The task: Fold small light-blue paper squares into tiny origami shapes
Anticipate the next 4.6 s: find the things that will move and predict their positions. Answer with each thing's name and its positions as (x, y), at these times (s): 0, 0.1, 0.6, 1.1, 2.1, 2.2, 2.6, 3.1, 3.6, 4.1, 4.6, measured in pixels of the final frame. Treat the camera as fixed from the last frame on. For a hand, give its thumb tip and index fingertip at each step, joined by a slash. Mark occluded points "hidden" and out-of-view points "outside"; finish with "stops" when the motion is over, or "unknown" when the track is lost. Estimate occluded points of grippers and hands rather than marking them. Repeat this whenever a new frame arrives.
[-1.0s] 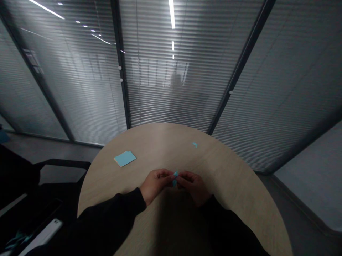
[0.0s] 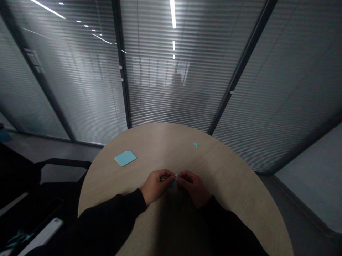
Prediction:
left hand: (176, 177)/(176, 179) (177, 177)/(176, 180) (177, 177)/(175, 178) (173, 170)/(171, 173) (171, 173)/(173, 173) (171, 173)/(172, 173) (172, 174)/(172, 176) (171, 172)/(173, 176) (172, 171)/(171, 177) (174, 174)/(171, 178) (175, 176)/(174, 175)
right hand: (177, 178)/(179, 180) (177, 178)/(179, 179) (176, 178)/(176, 177) (175, 176)/(174, 174) (174, 179)/(173, 184) (173, 179)/(172, 184) (172, 180)/(173, 186) (172, 182)/(173, 187) (172, 182)/(172, 187) (172, 181)/(172, 185) (175, 178)/(175, 182)

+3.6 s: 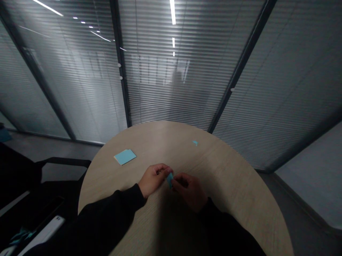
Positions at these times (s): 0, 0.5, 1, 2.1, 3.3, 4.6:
light-blue folded paper: (170, 178) (171, 180) (174, 174) (175, 173) (178, 171) (178, 174)
left hand: (172, 169)/(172, 175) (174, 172)/(172, 176) (175, 174)/(174, 173) (176, 174)/(174, 172) (177, 172)/(177, 175) (177, 173)/(175, 182)
right hand: (172, 180)/(172, 185) (172, 178)/(173, 183) (175, 176)/(176, 180) (177, 173)/(179, 179) (177, 172)/(179, 175) (188, 165)/(185, 173)

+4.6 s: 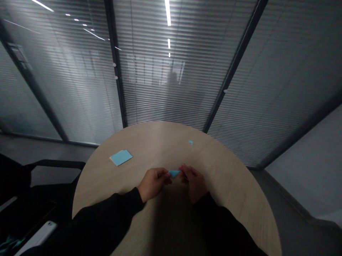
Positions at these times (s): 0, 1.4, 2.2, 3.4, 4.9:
left hand: (173, 173)/(172, 181) (171, 174)/(170, 181) (170, 174)/(169, 177) (170, 171)/(170, 168) (171, 173)/(175, 167)
right hand: (184, 164)/(181, 172) (175, 172)/(175, 176) (175, 172)/(175, 172) stops

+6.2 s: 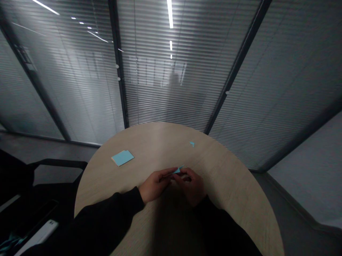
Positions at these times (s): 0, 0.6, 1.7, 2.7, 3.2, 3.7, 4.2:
light-blue folded paper: (177, 171) (178, 171) (179, 169) (173, 172) stops
left hand: (175, 179)/(180, 169) (175, 180)/(181, 169) (175, 186)/(179, 167) (173, 175)/(174, 169) (172, 173)/(171, 174) (171, 176)/(170, 174) (171, 176)/(172, 172)
right hand: (175, 174)/(176, 173) (174, 175)/(178, 173) (177, 175)/(175, 176) (174, 178)/(174, 179) (172, 180)/(173, 181) (169, 177)/(174, 175) (172, 177)/(173, 174)

